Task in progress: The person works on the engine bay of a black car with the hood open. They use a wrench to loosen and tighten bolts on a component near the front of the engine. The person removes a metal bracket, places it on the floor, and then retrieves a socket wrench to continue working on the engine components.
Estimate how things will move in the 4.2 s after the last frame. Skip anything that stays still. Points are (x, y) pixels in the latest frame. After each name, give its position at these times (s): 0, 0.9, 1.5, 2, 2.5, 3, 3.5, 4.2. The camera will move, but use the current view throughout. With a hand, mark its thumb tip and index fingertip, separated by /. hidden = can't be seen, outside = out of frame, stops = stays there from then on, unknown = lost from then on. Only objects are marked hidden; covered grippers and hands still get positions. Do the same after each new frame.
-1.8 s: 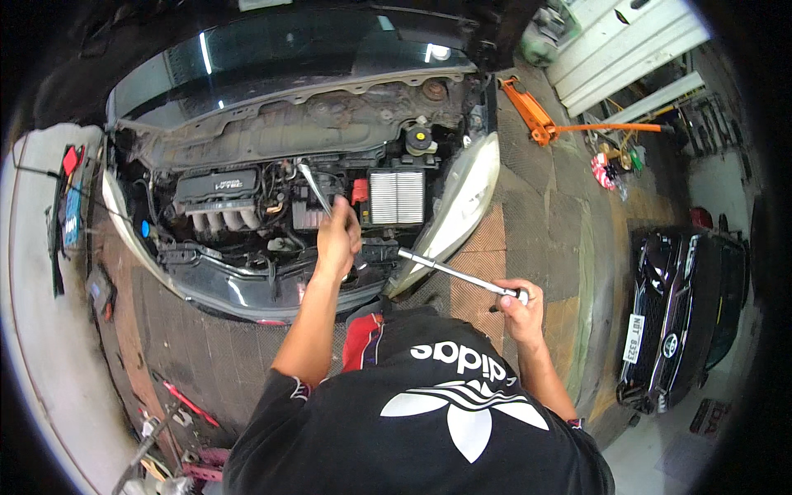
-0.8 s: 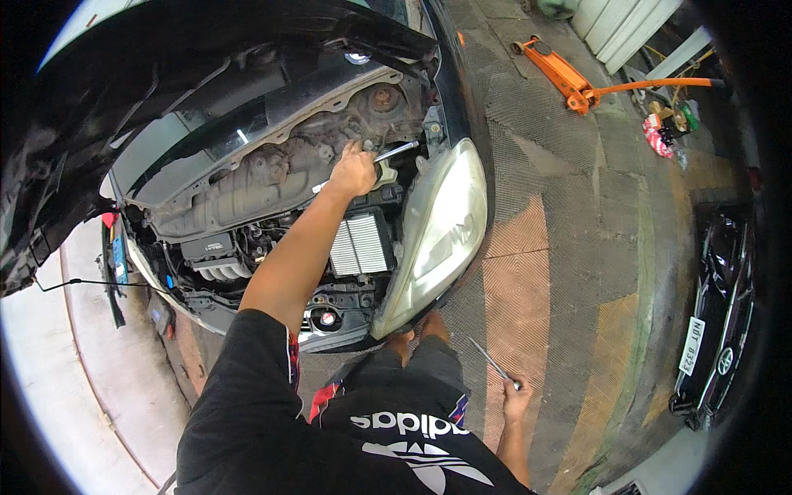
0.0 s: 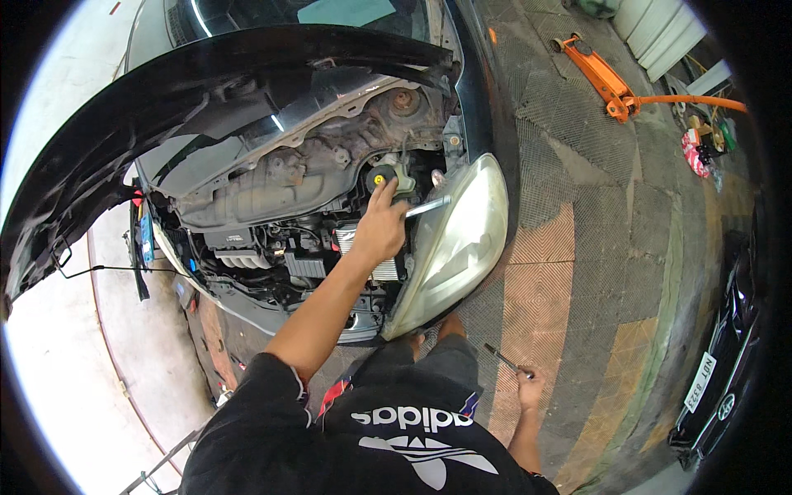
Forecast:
chrome socket wrench with knurled handle: (520, 370) (415, 485) (262, 444) (265, 437) (258, 439) (258, 435) (285, 452) (349, 479)
long chrome extension bar: (398, 215) (224, 378) (212, 327) (219, 322) (233, 319) (231, 322) (210, 386) (262, 386)
left hand: (400, 216)/(406, 205) (234, 394)/(232, 392) (192, 302)/(193, 320) (198, 297)/(201, 315) (218, 293)/(223, 312) (219, 298)/(221, 315) (218, 315)/(235, 320) (250, 344)/(252, 341)
right hand: (518, 371)/(520, 368) (414, 494)/(427, 490) (251, 433)/(253, 433) (252, 426)/(255, 426) (253, 438)/(262, 442) (250, 427)/(253, 431) (270, 441)/(275, 438) (335, 470)/(344, 468)

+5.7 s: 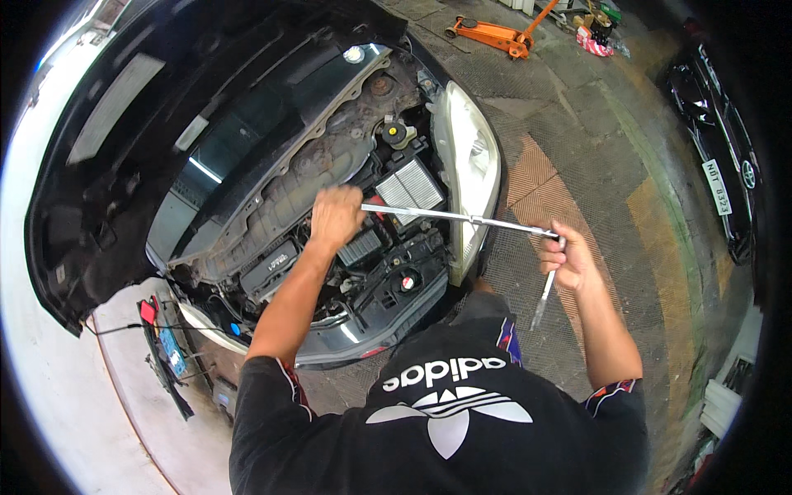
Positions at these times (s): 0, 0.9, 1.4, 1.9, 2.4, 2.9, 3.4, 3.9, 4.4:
chrome socket wrench with knurled handle: (556, 247) (405, 230) (392, 231) (388, 235) (389, 237) (376, 237) (381, 236) (390, 231) (386, 232)
long chrome extension bar: (418, 213) (360, 163) (360, 150) (358, 152) (357, 155) (354, 151) stops
left hand: (370, 208)/(354, 205) (358, 161)/(352, 157) (363, 191)/(347, 176) (378, 260)/(369, 260) (394, 255)/(387, 250) (349, 258)/(336, 252) (383, 255)/(375, 254) (379, 240)/(354, 239) (391, 249)/(388, 242)
right hand: (554, 222)/(534, 227) (394, 222)/(390, 210) (394, 216)/(381, 212) (387, 227)/(383, 222) (382, 227)/(382, 224) (379, 222)/(377, 222) (372, 228)/(373, 228) (390, 220)/(385, 219) (379, 226)/(378, 228)

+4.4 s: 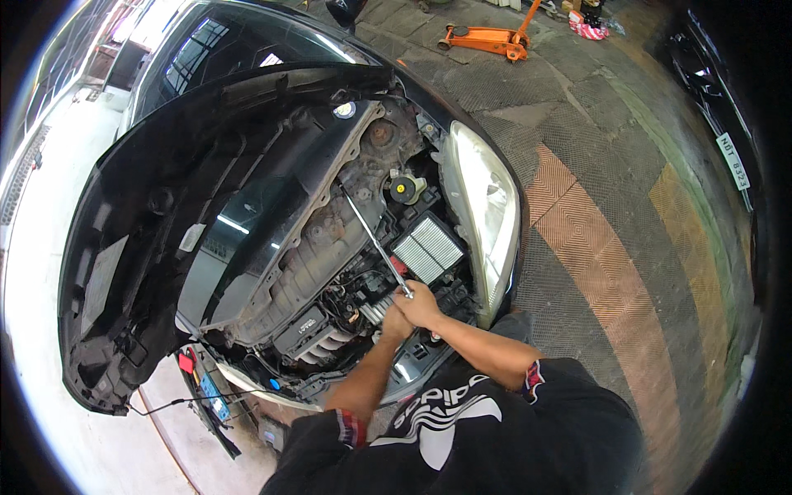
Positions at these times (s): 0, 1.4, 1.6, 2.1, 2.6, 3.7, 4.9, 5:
chrome socket wrench with knurled handle: (408, 293) (401, 298) (394, 302) (412, 283) (402, 299) (372, 286) (404, 294) (399, 289)
left hand: (415, 307)/(412, 299) (375, 318)/(366, 315) (383, 317)/(374, 316) (450, 253)/(468, 254) (380, 283)/(399, 285) (380, 271)/(393, 272) stops
right hand: (400, 293)/(399, 294) (401, 282)/(394, 283) (390, 289)/(387, 289) (404, 302)/(406, 285) (403, 312)/(406, 289) (361, 303)/(359, 296) (433, 249)/(436, 266) (388, 274)/(397, 281)

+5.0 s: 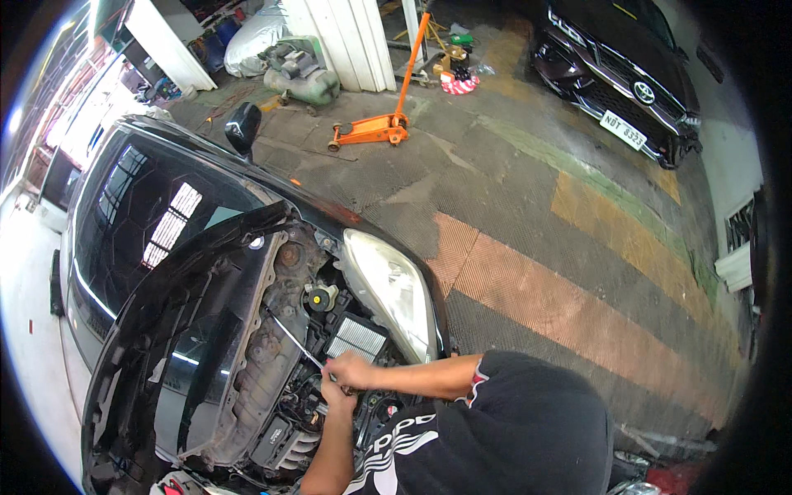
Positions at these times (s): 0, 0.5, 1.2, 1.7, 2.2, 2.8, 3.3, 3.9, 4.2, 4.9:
chrome socket wrench with knurled handle: (340, 382) (349, 383) (346, 386) (332, 384) (334, 376) (350, 381) (352, 378) (347, 382) (329, 388) (325, 377)
left hand: (323, 369)/(332, 372) (315, 373)/(329, 378) (319, 372)/(332, 376) (325, 372)/(335, 373) (324, 368)/(338, 370) (320, 366)/(335, 368) (317, 366)/(331, 371) (315, 367)/(329, 375) (321, 365)/(337, 369) (311, 357)/(326, 362)
right hand: (326, 372)/(336, 376) (362, 340)/(360, 353) (348, 347)/(350, 357) (311, 417)/(317, 412) (321, 374)/(323, 380) (352, 340)/(349, 349) (371, 338)/(371, 352) (356, 352)/(354, 356) (329, 389)/(334, 384) (320, 402)/(318, 390)

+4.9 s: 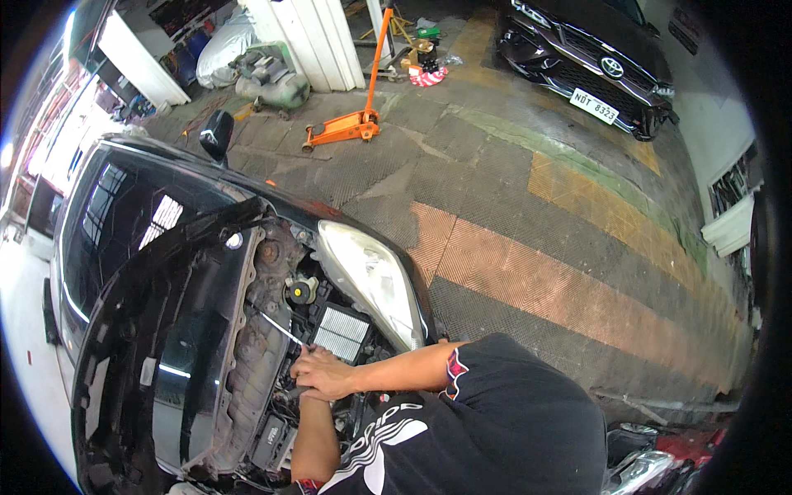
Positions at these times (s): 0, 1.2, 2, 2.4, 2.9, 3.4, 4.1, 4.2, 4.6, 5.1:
chrome socket wrench with knurled handle: (312, 368) (326, 359) (343, 360) (343, 359) (352, 365) (358, 359) (411, 340) (420, 336) (420, 337) (417, 353)
long chrome extension bar: (277, 327) (278, 324) (279, 329) (277, 329) (281, 334) (281, 335) (310, 285) (316, 280) (304, 289) (306, 306)
left hand: (298, 350)/(313, 354) (283, 329)/(297, 332) (281, 335)/(290, 331) (276, 333)/(289, 331) (252, 311)/(252, 318) (248, 314)/(253, 316) (250, 298)/(252, 305) (249, 298)/(252, 305) (247, 301)/(250, 308) (288, 335)/(291, 337)
right hand: (307, 391)/(305, 379) (318, 374)/(316, 363) (339, 356)/(335, 354) (330, 356)/(317, 352) (339, 372)/(333, 372) (349, 367)/(346, 370) (400, 353)/(398, 357) (404, 352)/(403, 357) (405, 354)/(403, 358) (415, 362)/(411, 367)

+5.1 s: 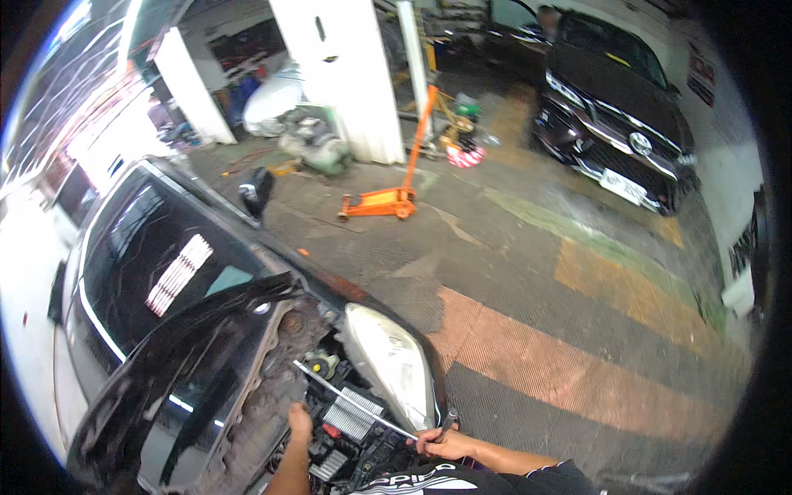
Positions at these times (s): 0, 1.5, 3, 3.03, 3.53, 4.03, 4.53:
chrome socket wrench with knurled handle: (427, 442) outside outside outside (297, 479) (313, 483) (311, 488)
long chrome extension bar: (324, 384) outside (276, 486) (275, 484) (264, 472) (257, 466) (250, 462)
small metal socket: hidden outside (263, 477) (262, 475) (252, 464) (244, 457) (231, 447)
left hand: (300, 403)/(303, 405) outside outside outside outside outside (337, 467)/(318, 459)
right hand: (424, 450)/(420, 453) outside outside outside (292, 491)/(291, 488) (295, 492)/(292, 486) (292, 487)/(288, 480)

